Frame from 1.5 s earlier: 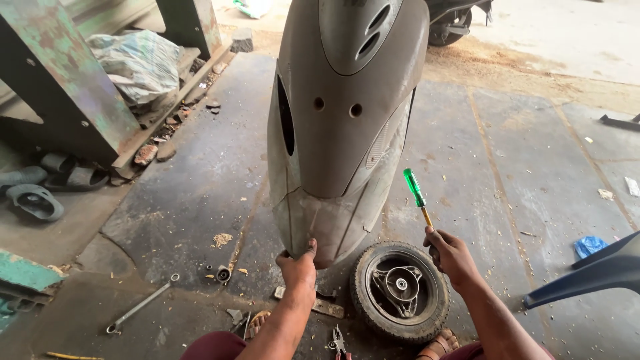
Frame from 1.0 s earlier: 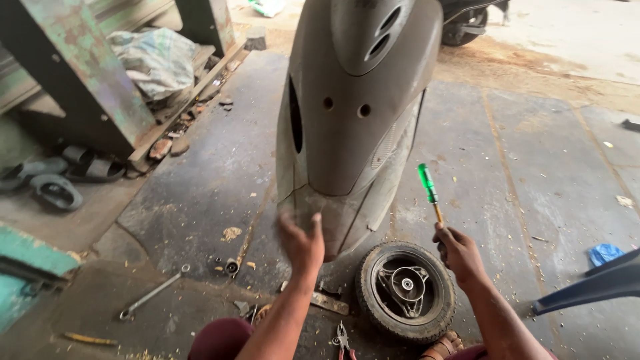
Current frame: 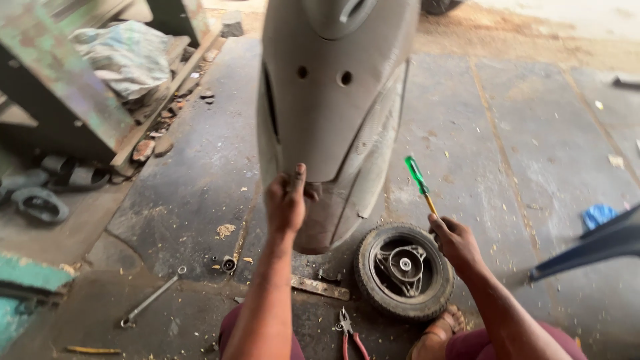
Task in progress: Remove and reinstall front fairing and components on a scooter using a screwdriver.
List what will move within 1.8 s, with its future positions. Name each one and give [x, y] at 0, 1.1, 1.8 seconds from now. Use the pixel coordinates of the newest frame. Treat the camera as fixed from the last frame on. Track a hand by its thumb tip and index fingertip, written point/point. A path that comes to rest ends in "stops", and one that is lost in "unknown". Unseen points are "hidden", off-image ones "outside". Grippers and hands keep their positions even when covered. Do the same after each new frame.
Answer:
green-handled screwdriver with yellow shaft: [426, 194] [350, 314] outside
grey front fairing panel: [326, 75] [287, 117] [259, 109]
left hand: [300, 169]/[309, 187] [264, 185]/[283, 185] [212, 223]/[225, 203]
right hand: [433, 216]/[431, 235] [375, 334]/[381, 338] outside

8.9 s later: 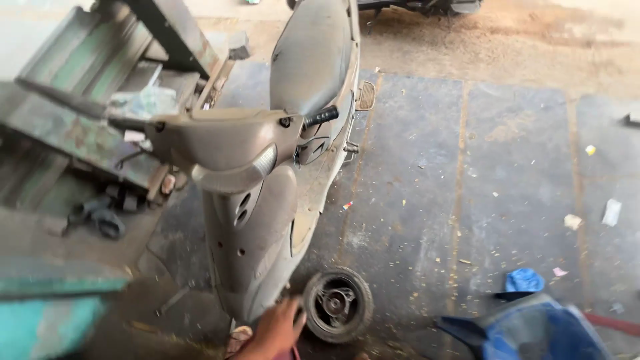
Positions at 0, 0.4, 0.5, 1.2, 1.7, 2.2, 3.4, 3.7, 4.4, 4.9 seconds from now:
green-handled screwdriver with yellow shaft: hidden hidden [484, 295] [356, 169] [343, 193] [354, 167] [325, 179] [327, 186] [317, 171] [318, 169]
left hand: [302, 315]/[297, 296] [302, 208]/[262, 219] [308, 201]/[262, 218] [327, 227]/[302, 244] [306, 212]/[284, 236] [302, 224]/[279, 244] [314, 216]/[292, 230] [314, 221]/[291, 230] [310, 222]/[288, 236] [316, 197]/[319, 205]

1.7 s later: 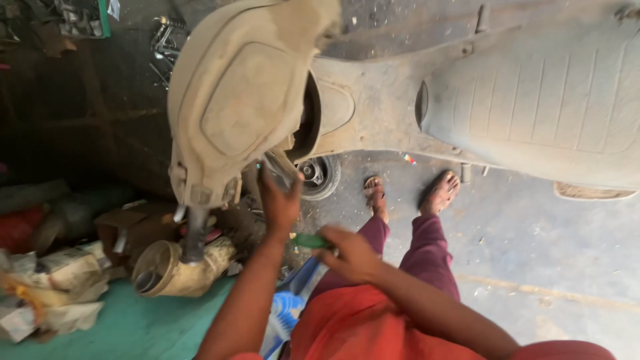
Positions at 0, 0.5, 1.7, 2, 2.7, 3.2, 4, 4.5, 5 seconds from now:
green-handled screwdriver with yellow shaft: [310, 241] [389, 211] [347, 190] [341, 193] [349, 180] [355, 178] [354, 175] [352, 173] [363, 172]
left hand: [301, 178]/[264, 164] [283, 180]/[258, 159] [298, 189]/[277, 168] [295, 190]/[276, 166] [294, 184]/[271, 164] [325, 180]/[324, 181] [332, 166]/[329, 156] [324, 169]/[321, 164] [285, 167]/[262, 151]
right hand: [318, 259]/[315, 244] [397, 248]/[389, 233] [365, 201]/[355, 196] [368, 216]/[355, 198] [370, 197]/[363, 183] [373, 191]/[374, 177] [391, 174]/[379, 180] [388, 179]/[380, 178] [390, 185]/[378, 168]

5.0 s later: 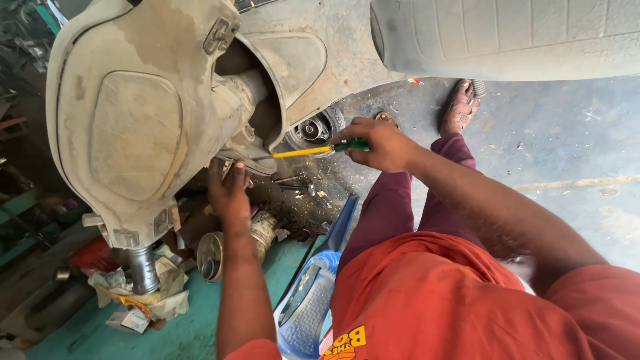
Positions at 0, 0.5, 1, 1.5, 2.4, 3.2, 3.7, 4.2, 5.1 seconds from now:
green-handled screwdriver with yellow shaft: [316, 151] [318, 151] [321, 154] [340, 131] [254, 134] [384, 82] [415, 109] [428, 158] [293, 34]
scooter handlebar with grey cowl: [132, 122] [132, 122] [132, 122] [132, 122] [132, 122] [132, 122] [132, 122] [158, 121] [200, 119]
left hand: [241, 166]/[218, 155] [244, 172]/[232, 165] [248, 173]/[239, 167] [249, 173]/[235, 164] [242, 172]/[238, 166] [248, 179]/[241, 170] [243, 181]/[220, 179] unknown
right hand: [351, 157]/[333, 142] [347, 158]/[337, 143] [352, 161]/[338, 145] [360, 155]/[356, 146] [257, 166]/[251, 160] [381, 98]/[384, 100] [415, 121]/[416, 114] [442, 179]/[438, 157] [324, 52]/[318, 30]

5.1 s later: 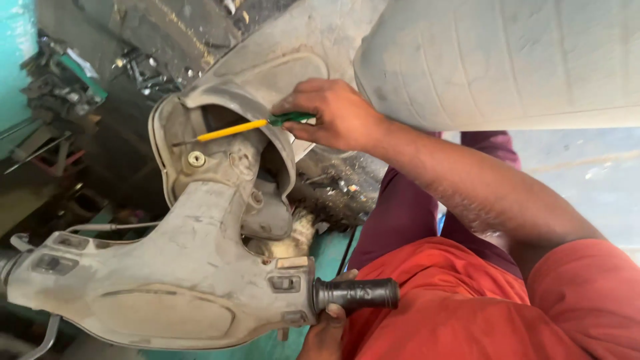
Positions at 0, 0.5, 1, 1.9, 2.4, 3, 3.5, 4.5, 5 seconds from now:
green-handled screwdriver with yellow shaft: [250, 125] [252, 118] [204, 105] [221, 85] [236, 79] [241, 68] [239, 80] [229, 91] [243, 74]
scooter handlebar with grey cowl: [165, 290] [186, 267] [155, 287] [214, 256] [166, 233] stops
left hand: [330, 296]/[349, 280] [337, 296]/[353, 276] [331, 298]/[353, 277] [263, 306]/[278, 280] [169, 161]/[166, 125] [196, 130]/[177, 80] [198, 135]/[179, 89] [197, 149]/[183, 101] [206, 132]/[183, 86]
right hand: [290, 130]/[277, 110] [285, 126]/[271, 105] [219, 93]/[238, 74] [247, 75]/[231, 49] [254, 73]/[238, 65] [245, 70]/[249, 55] [247, 81]/[251, 72] [229, 100]/[235, 87] [239, 93]/[241, 80]

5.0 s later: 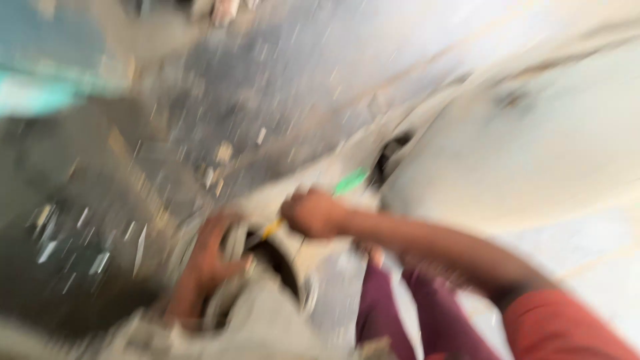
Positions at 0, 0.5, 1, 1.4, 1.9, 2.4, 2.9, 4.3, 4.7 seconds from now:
green-handled screwdriver with yellow shaft: [295, 215] [294, 223] [292, 219] [292, 217] [300, 209] [307, 202] [304, 208] [268, 255] [267, 253]
grey front fairing panel: hidden hidden hidden hidden hidden hidden [227, 242] [224, 255] [211, 250]
left hand: [246, 262]/[239, 220] [241, 253]/[235, 225] [237, 253]/[232, 222] [232, 236]/[233, 222] [244, 257]/[238, 213] [252, 258]/[249, 216] [240, 250]/[230, 225] [229, 254]/[230, 247] [218, 262]/[222, 246]
right hand: [291, 229]/[290, 219] [280, 240]/[284, 234] [273, 240]/[272, 232] [270, 239]/[276, 233] [280, 227]/[281, 220] [281, 235]/[279, 221] [284, 215]/[279, 197] [259, 260]/[253, 247] [256, 262]/[253, 245]

